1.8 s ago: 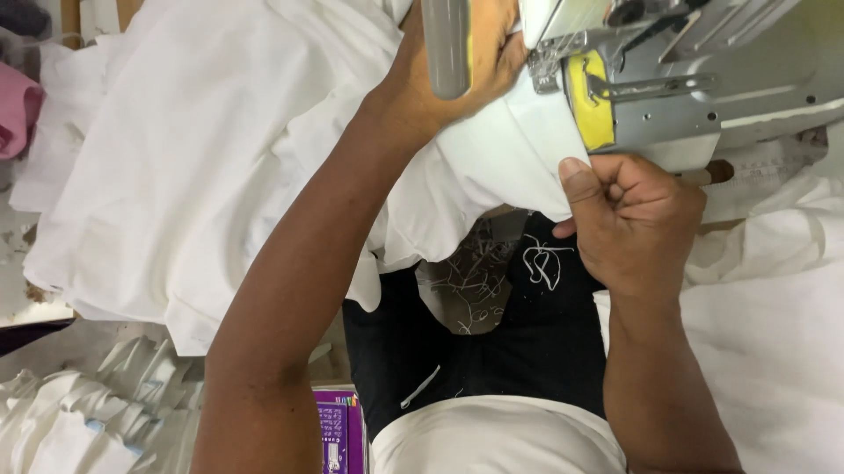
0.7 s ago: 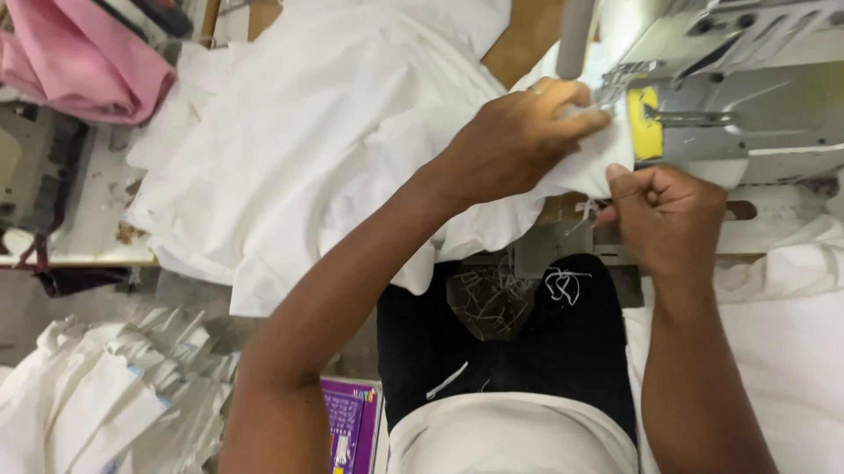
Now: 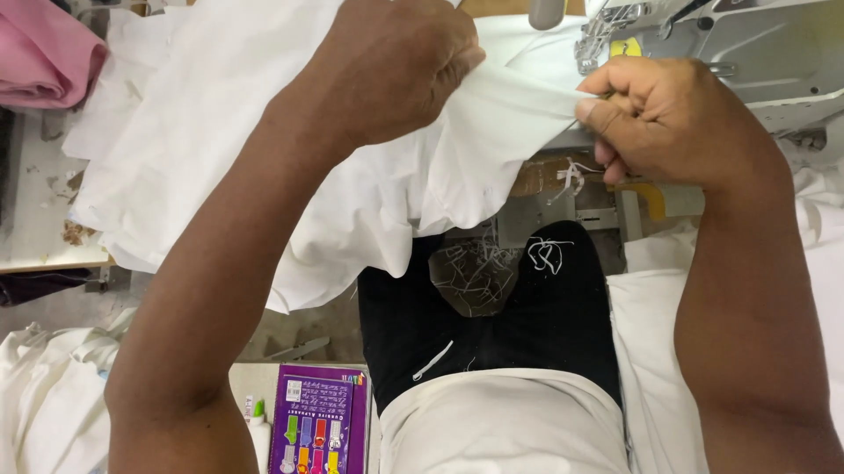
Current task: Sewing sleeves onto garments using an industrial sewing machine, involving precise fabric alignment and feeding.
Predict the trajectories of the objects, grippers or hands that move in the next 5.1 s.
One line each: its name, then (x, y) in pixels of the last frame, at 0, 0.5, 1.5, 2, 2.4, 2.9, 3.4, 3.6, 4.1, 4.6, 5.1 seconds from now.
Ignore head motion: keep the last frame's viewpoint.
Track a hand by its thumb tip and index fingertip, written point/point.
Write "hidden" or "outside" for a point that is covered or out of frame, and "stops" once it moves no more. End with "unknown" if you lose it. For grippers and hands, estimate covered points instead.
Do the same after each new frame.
white T-shirt: (363, 151) (327, 131) (386, 93) (408, 134) (363, 142) (371, 106) (394, 101) (383, 84) (392, 98) (404, 103) (413, 104)
left hand: (476, 51)/(436, 76) (522, 122)/(512, 124) (545, 133)/(540, 127) (438, 155)/(412, 96) (232, 166)/(216, 186) (506, 137)/(537, 94) (556, 158)/(533, 125) (551, 138)/(509, 117) (516, 112)/(512, 159) (521, 123)/(532, 177) (574, 168)/(571, 184)
right hand: (583, 109)/(580, 122) (563, 175)/(567, 175) (559, 183)/(556, 159) (574, 215)/(565, 224) (573, 206)/(565, 224) (565, 221)/(576, 234) (562, 221)/(566, 207) (565, 195)/(559, 173) (563, 182)/(556, 163) (567, 179)/(567, 180) (584, 174)/(580, 187)

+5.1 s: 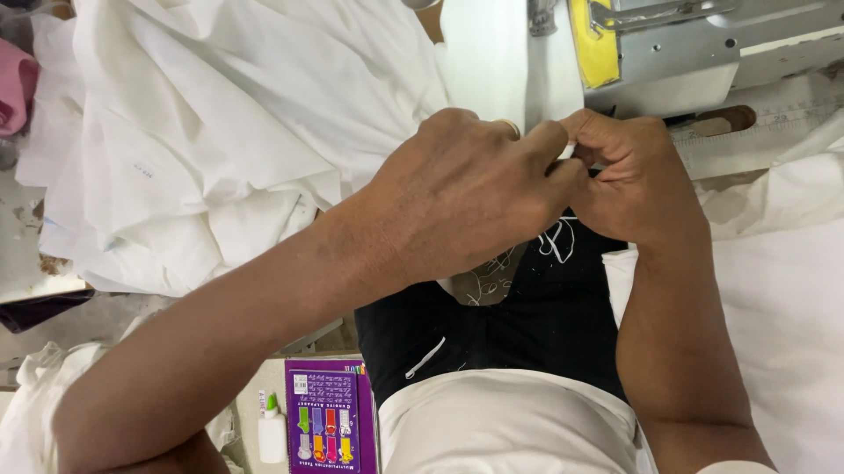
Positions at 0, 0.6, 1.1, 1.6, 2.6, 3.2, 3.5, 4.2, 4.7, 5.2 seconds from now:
white T-shirt: (330, 99) (336, 91) (328, 83) (316, 80) (324, 61) (346, 44) (346, 14) (355, 40) (355, 40) (349, 45)
left hand: (529, 155)/(526, 176) (515, 133)/(519, 159) (545, 124)/(522, 91) (543, 111)/(499, 68) (493, 58)/(476, 60) (492, 26)/(525, 28) outside (228, 273)/(213, 255) (144, 191)/(152, 181) (169, 259)/(165, 236)
right hand: (551, 154)/(547, 169) (568, 159)/(562, 150) (581, 108)/(562, 103) (577, 67)/(562, 72) (596, 64)/(579, 45) (503, 228)/(505, 219) (504, 209)/(506, 206) (505, 217)/(505, 214) (476, 244)/(477, 238) (313, 196)/(318, 178)

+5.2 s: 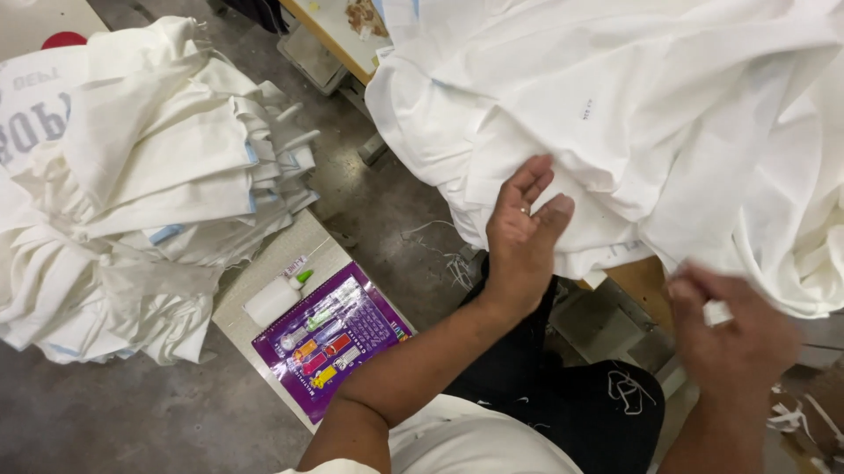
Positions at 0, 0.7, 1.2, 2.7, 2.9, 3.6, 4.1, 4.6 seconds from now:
white T-shirt: (692, 145) (765, 202) (689, 185) (714, 146) (720, 143) (685, 161) (665, 171) (661, 139)
left hand: (571, 204)/(548, 161) (694, 273)/(717, 291) (656, 250)/(653, 235) outside outside unknown
right hand: (682, 281)/(686, 265) (773, 161)/(738, 175) (777, 170)/(734, 193) (834, 302)/(824, 299) (840, 205)/(818, 213) unknown

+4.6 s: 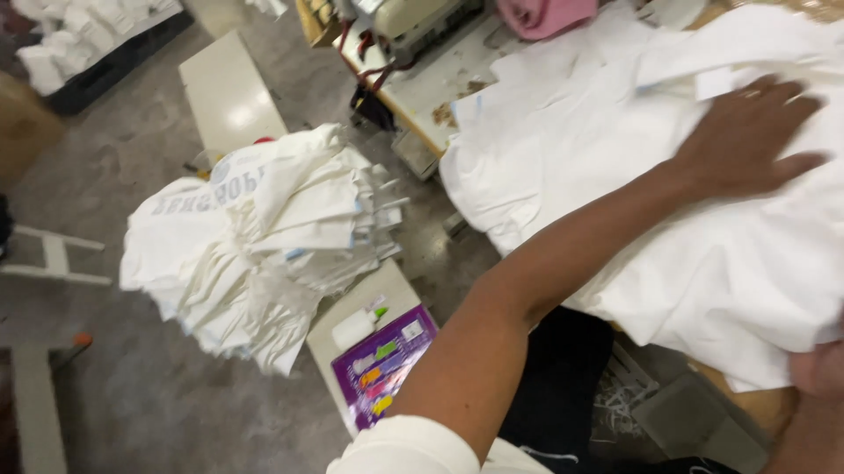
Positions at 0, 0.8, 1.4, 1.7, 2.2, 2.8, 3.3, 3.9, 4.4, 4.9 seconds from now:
white T-shirt: (745, 217) (806, 223) (806, 229) (787, 234) (806, 231) (829, 256) (810, 258) (780, 318) (789, 274) (776, 282)
left hand: (813, 164)/(809, 118) (573, 63)/(573, 36) (785, 349)/outside outside (791, 425)/(798, 365) outside/(804, 465) (756, 444)/(782, 425) (691, 406)/(702, 405) (675, 415)/(693, 390) (694, 393)/(693, 390)
right hand: outside/(838, 267) (833, 294)/outside outside (838, 288)/(837, 279) (808, 349)/(819, 360) (815, 448)/outside (806, 455)/(809, 459) (784, 472)/(787, 469) (786, 463)/(796, 444) (779, 451)/(787, 443)

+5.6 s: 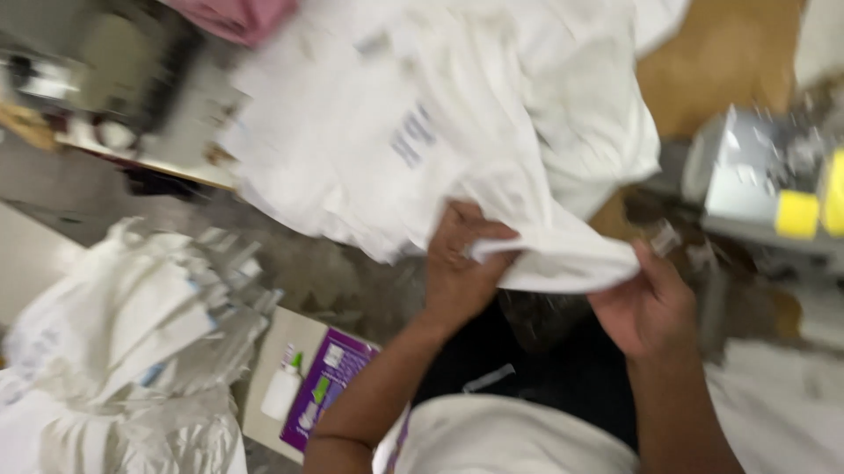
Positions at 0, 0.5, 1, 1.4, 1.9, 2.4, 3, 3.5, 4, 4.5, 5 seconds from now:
white T-shirt: (534, 132) (542, 180) (531, 198) (575, 197) (613, 126) (614, 105) (618, 97) (647, 112) (630, 142) (612, 139) (594, 145)
left hand: (517, 246)/(514, 237) (515, 257)/(517, 258) (481, 253)/(503, 261) (538, 243)/(551, 233) (770, 125)/(773, 110) (778, 99)/(756, 90) (810, 99)/(788, 97) outside/(843, 90) (686, 149)/(672, 91) (717, 217)/(699, 200) (704, 150)/(672, 151)
right hand: (640, 249)/(623, 251) (552, 275)/(569, 264) (608, 272)/(596, 268) (583, 297)/(588, 295) (791, 228)/(794, 246) (794, 210)/(790, 249) (794, 215)/(792, 254) (809, 213)/(791, 242) (773, 239)/(765, 274) (750, 262)/(793, 184) (766, 228)/(757, 249)

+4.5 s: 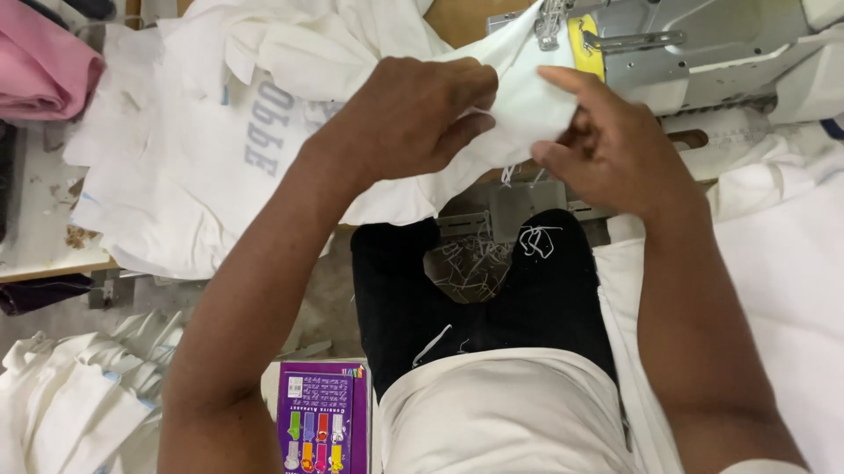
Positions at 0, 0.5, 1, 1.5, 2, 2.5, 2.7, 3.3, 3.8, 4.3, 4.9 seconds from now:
white T-shirt: (382, 86) (379, 97) (400, 111) (401, 117) (403, 103) (406, 100) (408, 98) (401, 81) (413, 95) (407, 87) (406, 96)
left hand: (487, 119)/(468, 111) (464, 68)/(441, 79) (527, 120)/(500, 106) (489, 76)/(494, 57) (487, 118)/(472, 104) (472, 94)/(458, 85) (465, 96)/(454, 95) (510, 121)/(488, 127) (544, 158)/(545, 168) (520, 109)/(510, 138) (528, 121)/(528, 144)
right hand: (535, 147)/(542, 72) (534, 115)/(538, 134) (551, 180)/(553, 183) (533, 143)/(539, 142) (530, 154)/(531, 147) (530, 157)/(524, 137) (528, 159)/(520, 133) (531, 153)/(526, 144) (562, 158)/(536, 152) (558, 147)/(553, 142) (573, 159)/(570, 152)

